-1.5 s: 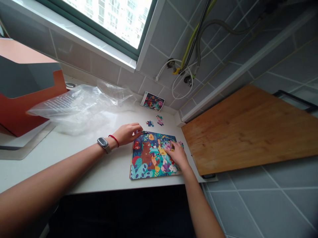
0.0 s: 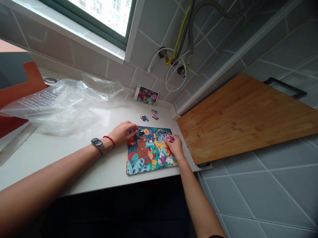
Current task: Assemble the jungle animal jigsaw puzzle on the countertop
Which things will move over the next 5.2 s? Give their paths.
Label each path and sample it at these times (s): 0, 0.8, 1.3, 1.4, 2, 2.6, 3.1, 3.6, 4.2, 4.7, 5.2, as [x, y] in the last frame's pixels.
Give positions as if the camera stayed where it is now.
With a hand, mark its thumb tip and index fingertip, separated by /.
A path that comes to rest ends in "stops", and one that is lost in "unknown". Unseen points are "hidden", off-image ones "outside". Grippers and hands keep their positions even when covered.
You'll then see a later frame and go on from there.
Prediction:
purple puzzle piece: [169, 138] [168, 138] [168, 138] [169, 136] [178, 138] [177, 136] [160, 137] [160, 137] [164, 137] [165, 136] [179, 127]
dark leafy puzzle piece: hidden hidden hidden hidden hidden [180, 131] [168, 129] [175, 128] stops
right hand: [165, 140]/[168, 136] [164, 139]/[165, 136] [165, 138]/[166, 136] [170, 136]/[170, 135] [176, 142]/[176, 135] [178, 133]/[179, 131] [168, 129]/[168, 131] [171, 129]/[171, 124] [161, 142]/[159, 134] [161, 142]/[159, 134] [175, 127]/[176, 125]

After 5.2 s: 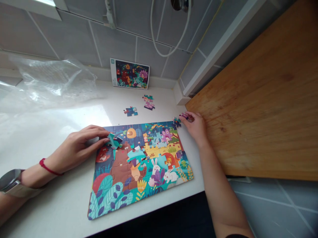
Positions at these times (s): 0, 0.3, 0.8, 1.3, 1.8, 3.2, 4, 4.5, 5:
teal and navy puzzle piece: [115, 141] [115, 141] [115, 141] [114, 140] [115, 140] [115, 141] [116, 140] [151, 138] [157, 139]
dark leafy puzzle piece: [177, 123] [177, 123] [179, 121] [179, 124] [167, 132] [156, 131] [157, 131] hidden hidden
left hand: [105, 141]/[109, 138] [105, 141]/[109, 138] [106, 141]/[109, 138] [106, 142]/[110, 137] [106, 140]/[110, 137] [107, 140]/[111, 136] [108, 140]/[111, 135] [151, 134]/[152, 133] [158, 133]/[156, 131]
right hand: [179, 117]/[183, 113] [182, 117]/[179, 114] [176, 123]/[176, 119] [178, 119]/[178, 114] [164, 131]/[170, 130] [155, 143]/[152, 136] [162, 129]/[159, 127] [165, 130]/[160, 129] [159, 144]/[152, 132]

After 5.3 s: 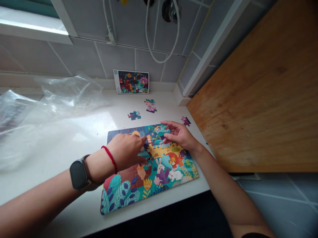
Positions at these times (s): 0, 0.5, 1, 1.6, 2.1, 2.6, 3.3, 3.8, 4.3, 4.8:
teal and navy puzzle piece: [162, 132] [161, 131] [165, 127] [166, 128] hidden hidden hidden hidden hidden hidden
light turquoise puzzle piece: [144, 153] [144, 153] [144, 158] [144, 157] [153, 146] [157, 138] [164, 132] [167, 126] [168, 126] [164, 133]
blue puzzle piece: [134, 116] [134, 116] [134, 116] [134, 116] [134, 116] [134, 116] [134, 115] [134, 114] [144, 125] [137, 172]
left hand: [143, 156]/[141, 143] [139, 161]/[139, 146] [135, 161]/[139, 154] [136, 162]/[140, 154] [149, 150]/[145, 149] [156, 140]/[150, 142] [133, 118]/[132, 106] [135, 116]/[133, 111] [152, 130]/[149, 127] [151, 160]/[151, 155]
right hand: [164, 136]/[160, 123] [164, 133]/[170, 130] [167, 126]/[174, 125] [167, 125]/[168, 123] [161, 136]/[159, 133] [162, 136]/[160, 132] [167, 127]/[167, 125] [171, 121]/[171, 121] [172, 121]/[172, 122] [167, 130]/[170, 128]

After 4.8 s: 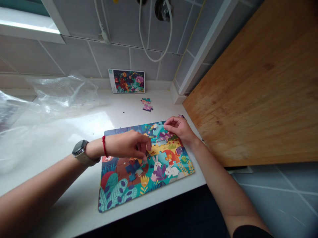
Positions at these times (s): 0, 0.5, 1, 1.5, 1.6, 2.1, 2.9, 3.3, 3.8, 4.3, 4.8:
light turquoise puzzle piece: [159, 130] [157, 139] [155, 138] [164, 133] [166, 126] [165, 122] [163, 122] [164, 122] [164, 124] stops
left hand: [148, 157]/[148, 153] [156, 139]/[154, 135] [153, 130]/[144, 137] [147, 132]/[142, 137] [147, 133]/[143, 137] [147, 139]/[145, 137] stops
right hand: [163, 128]/[165, 126] [160, 132]/[160, 131] [159, 135]/[157, 131] [166, 128]/[166, 126] [169, 121]/[169, 121] [169, 118]/[168, 119] [168, 121]/[168, 119] stops

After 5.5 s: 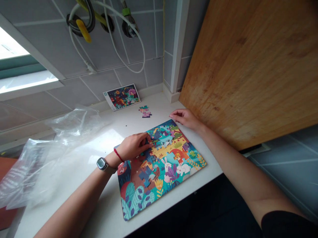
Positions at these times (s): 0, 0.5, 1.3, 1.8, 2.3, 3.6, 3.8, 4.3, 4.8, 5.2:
pink flower puzzle piece: [147, 114] [147, 114] [146, 114] [145, 116] [142, 111] [156, 138] [156, 135] [163, 131] [155, 134] [165, 138]
green and pink puzzle piece: [144, 108] [144, 108] [142, 111] [142, 113] hidden [154, 143] [152, 143] [144, 139] [150, 142] [152, 129]
left hand: [153, 145]/[149, 143] [152, 145]/[149, 144] [149, 117]/[147, 111] [147, 119]/[144, 114] [146, 117]/[143, 113] [161, 141]/[157, 136] [154, 132]/[157, 134] [149, 126]/[149, 130] [154, 132]/[155, 129] [146, 125]/[155, 130]
right hand: [168, 118]/[169, 119] [166, 144]/[158, 131] [164, 136]/[160, 132] [163, 131]/[161, 128] [164, 131]/[161, 128] [160, 140]/[159, 135] [159, 135]/[161, 131] [162, 132]/[164, 127] [155, 146]/[152, 145] [158, 131]/[161, 130]

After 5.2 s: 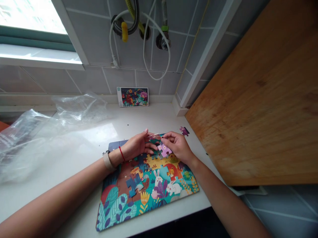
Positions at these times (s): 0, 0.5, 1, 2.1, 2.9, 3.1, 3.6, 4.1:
pink flower puzzle piece: [165, 149] [168, 146] [169, 143] [169, 133] [161, 135] [161, 136] [166, 132] [163, 134]
green and pink puzzle piece: [154, 136] [158, 137] [159, 138] [157, 137] [159, 144] [159, 145] [161, 143] [159, 145]
left hand: [150, 130]/[157, 138] [155, 139]/[157, 139] [155, 138]/[158, 139] [153, 136]/[158, 138] [159, 144]/[162, 144] [159, 144]/[163, 144] [158, 143]/[160, 144] [159, 144]/[159, 144]
right hand: [160, 141]/[162, 140] [164, 137]/[165, 137] [165, 135]/[167, 136] [170, 130]/[173, 128] [163, 136]/[166, 132] [163, 136]/[166, 132] [168, 133]/[170, 130] [164, 134]/[169, 134]

